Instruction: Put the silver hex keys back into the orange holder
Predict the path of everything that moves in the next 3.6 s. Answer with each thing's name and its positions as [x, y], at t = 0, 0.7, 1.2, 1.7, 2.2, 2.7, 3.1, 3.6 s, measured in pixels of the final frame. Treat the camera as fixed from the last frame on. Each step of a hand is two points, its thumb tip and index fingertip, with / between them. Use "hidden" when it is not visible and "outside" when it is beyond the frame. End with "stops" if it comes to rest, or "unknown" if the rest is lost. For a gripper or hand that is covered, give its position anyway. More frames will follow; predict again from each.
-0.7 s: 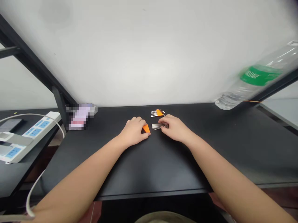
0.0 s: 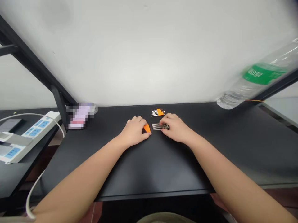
right hand: [164, 129]/[161, 127] [162, 128]/[160, 130] [162, 131]/[164, 136] [162, 128]/[161, 131] [164, 125]/[161, 127] [164, 134]/[164, 137] [164, 135]/[162, 138] [161, 128]/[159, 131]

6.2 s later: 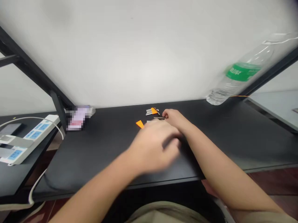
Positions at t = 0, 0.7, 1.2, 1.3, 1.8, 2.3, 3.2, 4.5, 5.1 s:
large silver hex key: [160, 118] [149, 121] [149, 121] [148, 120] hidden hidden hidden hidden hidden
right hand: [167, 121]/[163, 119] [156, 120]/[152, 121] [154, 120]/[150, 122] [153, 120]/[149, 122] [152, 122]/[146, 120] [160, 121]/[159, 123] [156, 118]/[152, 120] [161, 123]/[160, 125] [157, 119]/[153, 120]

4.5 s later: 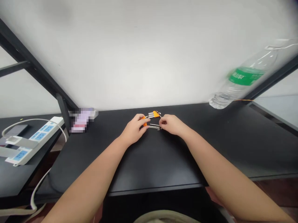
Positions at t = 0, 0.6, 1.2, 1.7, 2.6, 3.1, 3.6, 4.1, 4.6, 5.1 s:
left hand: [147, 127]/[151, 121] [147, 127]/[149, 115] [149, 129]/[151, 116] [148, 129]/[150, 115] [147, 128]/[148, 115] [148, 128]/[152, 120] [146, 125]/[151, 118] [147, 126]/[151, 116] [148, 127]/[149, 113] [148, 127]/[149, 113]
right hand: [163, 126]/[162, 127] [159, 121]/[155, 123] [154, 126]/[152, 127] [162, 125]/[161, 127] [159, 124]/[155, 126] [156, 128]/[155, 129] [160, 127]/[158, 130] [163, 128]/[161, 131] [160, 127]/[157, 128] [160, 126]/[158, 127]

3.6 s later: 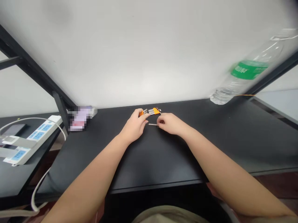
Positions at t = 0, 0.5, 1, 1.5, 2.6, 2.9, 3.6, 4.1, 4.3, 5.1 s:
orange hex key holder: [142, 115] [144, 120] [145, 118] [145, 118] [147, 121] [147, 120] [145, 119] [145, 120] stops
left hand: [146, 122]/[151, 115] [147, 123]/[151, 113] [148, 124]/[149, 110] [148, 124]/[149, 110] [151, 126]/[153, 115] [150, 125]/[153, 120] [148, 122]/[150, 114] [148, 124]/[151, 113] [148, 124]/[151, 113] [150, 126]/[152, 114]
right hand: [160, 124]/[159, 127] [163, 125]/[161, 127] [160, 124]/[158, 124] [160, 123]/[158, 124] [153, 123]/[152, 127] [157, 121]/[156, 123] [160, 128]/[159, 129] [162, 129]/[160, 130] [160, 125]/[159, 126] [155, 122]/[153, 126]

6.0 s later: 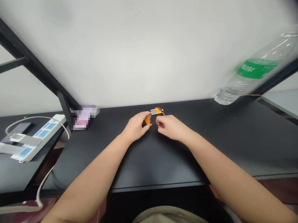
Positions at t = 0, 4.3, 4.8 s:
orange hex key holder: [147, 120] [132, 114] [132, 114]
orange hex key holder: [158, 111] [148, 124] [146, 122]
bunch of silver hex keys: [153, 111] [144, 126] [144, 123]
left hand: [150, 125]/[151, 114] [151, 128]/[151, 120] [149, 127]/[147, 124]
right hand: [161, 128]/[161, 129] [162, 171]/[152, 173] [148, 119]/[149, 121]

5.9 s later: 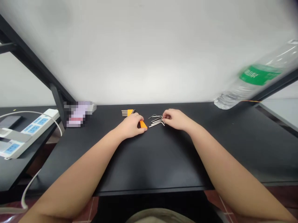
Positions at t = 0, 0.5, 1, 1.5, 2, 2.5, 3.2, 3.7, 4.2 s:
orange hex key holder: [143, 125] [142, 125] [141, 122] [142, 116] [143, 115] [146, 117] [143, 121] [144, 121] [144, 119]
large silver hex key: [155, 125] [155, 125] [154, 128] [152, 117] [153, 116] [153, 121] [148, 126] [149, 126] [150, 123]
left hand: [146, 129]/[144, 123] [143, 130]/[144, 123] [143, 127]/[144, 118] [143, 118]/[143, 111] [145, 118]/[143, 110] [149, 120]/[147, 112] [145, 127]/[148, 117] [147, 127]/[148, 118] [147, 124]/[147, 116]
right hand: [164, 120]/[165, 120] [166, 118]/[165, 120] [163, 126]/[163, 127] [160, 117]/[158, 118] [160, 116]/[159, 116] [155, 121]/[154, 119] [159, 121]/[159, 124] [164, 124]/[164, 126] [161, 119]/[162, 121]

